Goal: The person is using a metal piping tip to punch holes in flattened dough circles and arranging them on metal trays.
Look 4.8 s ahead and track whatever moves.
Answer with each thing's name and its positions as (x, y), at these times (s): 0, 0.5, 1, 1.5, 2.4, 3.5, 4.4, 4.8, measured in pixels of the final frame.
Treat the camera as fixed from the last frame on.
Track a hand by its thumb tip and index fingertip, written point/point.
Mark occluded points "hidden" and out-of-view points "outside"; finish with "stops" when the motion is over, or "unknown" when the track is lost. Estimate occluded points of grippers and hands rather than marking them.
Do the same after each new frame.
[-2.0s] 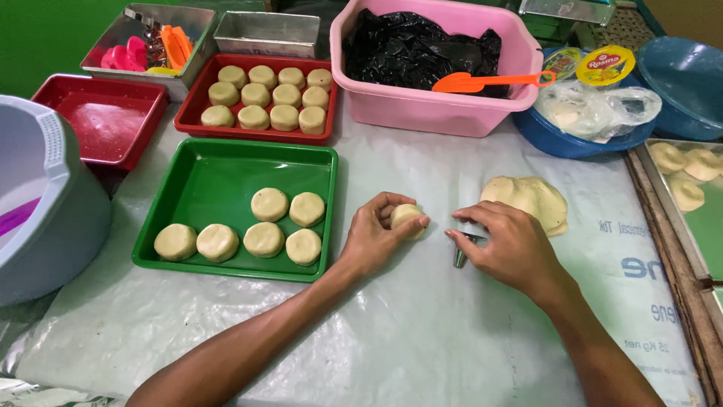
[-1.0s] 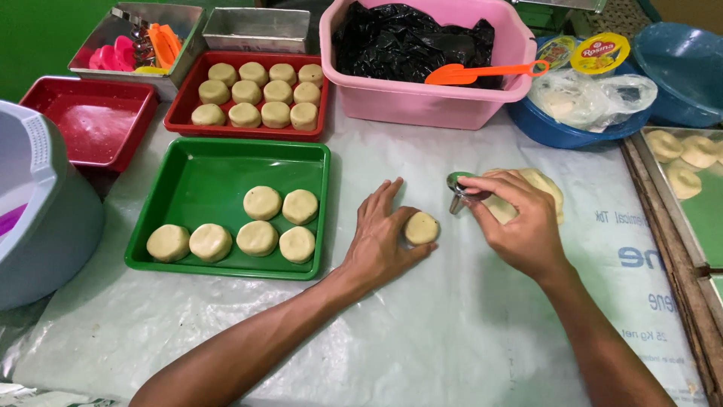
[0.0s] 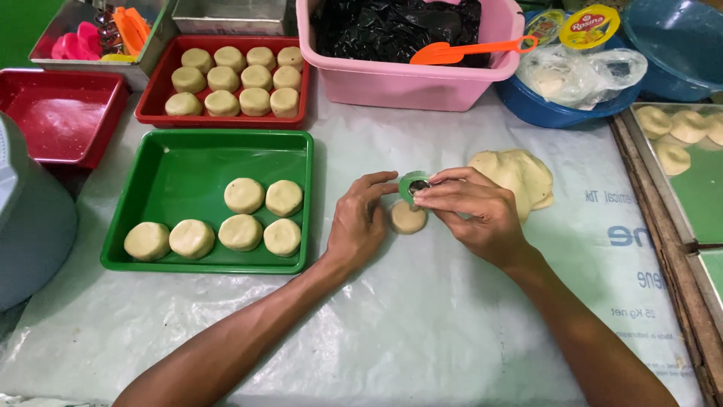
metal piping tip: (416, 190) (411, 200) (413, 212) (412, 206) stops
left hand: (373, 210)/(403, 192) (404, 224)/(411, 206) (408, 228)/(407, 214) (407, 240)/(403, 208) (406, 224)/(401, 218) (408, 243)/(401, 177) (408, 242)/(393, 171) (409, 242)/(395, 171)
right hand: (423, 195)/(416, 200) (420, 209)/(415, 217) (426, 230)/(396, 211) (426, 218)/(410, 207) (421, 222)/(405, 188) (400, 212)/(446, 202) (422, 231)/(424, 201) (396, 213)/(447, 211)

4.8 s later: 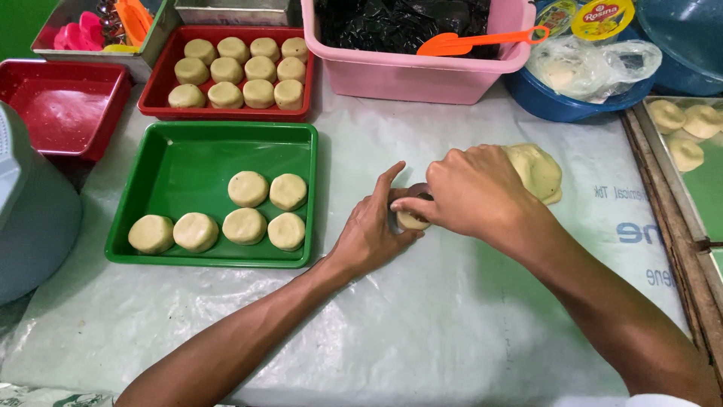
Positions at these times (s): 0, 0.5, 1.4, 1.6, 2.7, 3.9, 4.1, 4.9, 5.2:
metal piping tip: (419, 197) (416, 206) (421, 206) (420, 206) (419, 205) (418, 207) (434, 188) (455, 255) (451, 262)
left hand: (416, 236)/(403, 163) (419, 237)/(403, 162) (417, 236)/(405, 162) (417, 237)/(404, 164) (419, 237)/(407, 165) (417, 234)/(407, 167) (414, 237)/(406, 177) (435, 244)/(433, 200) (444, 266)/(439, 202)
right hand: (404, 207)/(456, 204) (438, 224)/(409, 197) (420, 234)/(410, 185) (440, 229)/(415, 198) (428, 231)/(423, 203) (414, 229)/(427, 201) (443, 211)/(441, 175) (474, 262)/(449, 240) (476, 269)/(451, 244)

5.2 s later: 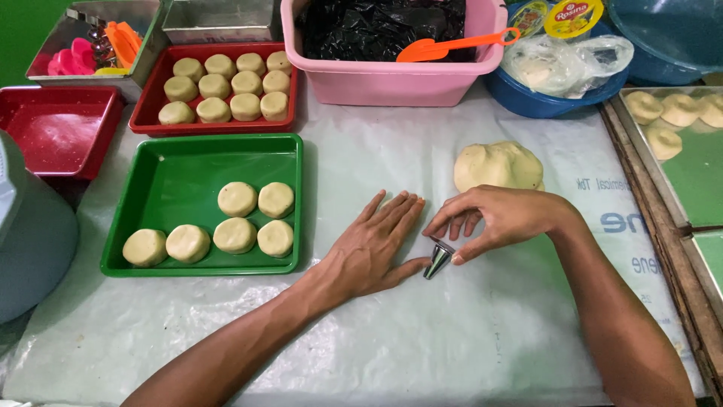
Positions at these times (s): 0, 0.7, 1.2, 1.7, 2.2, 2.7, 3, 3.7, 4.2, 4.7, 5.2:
flattened dough circle: (404, 218) (397, 217) (425, 179) (653, 113) (714, 145) (709, 136) (707, 135) (691, 140) stops
left hand: (428, 263)/(420, 200) (404, 241)/(385, 207) (433, 203)/(409, 148) (615, 221)/(610, 169) (677, 228)/(710, 182) (671, 232)/(708, 189) (670, 234)/(710, 186) (636, 255)/(659, 189) (522, 273)/(525, 212) (361, 240)/(354, 214) (342, 231)/(333, 228)
right hand: (460, 264)/(436, 240) (412, 221)/(402, 203) (435, 180)/(424, 161) (665, 112)/(652, 90) (722, 131)/(721, 123) outside/(716, 125) outside/(722, 118) outside (608, 100)/(600, 92) (389, 169)/(376, 157) (217, 201)/(206, 187)

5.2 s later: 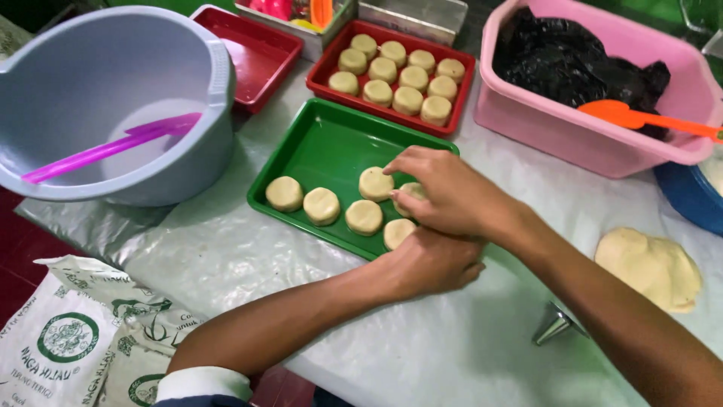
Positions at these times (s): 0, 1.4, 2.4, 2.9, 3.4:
metal piping tip: (556, 324) (556, 324) (556, 324) (556, 324) (565, 299)
flattened dough circle: (376, 183) (387, 187) (535, 271) (526, 270) (527, 269)
left hand: (479, 267)/(465, 259) (476, 273)/(466, 252) (539, 304)/(558, 244) (537, 298)/(552, 253) (544, 299)/(545, 252)
right hand: (399, 197)/(390, 179) (388, 199)/(384, 178) (574, 276)/(562, 259) (592, 375)/(563, 309) (596, 300)/(587, 294)

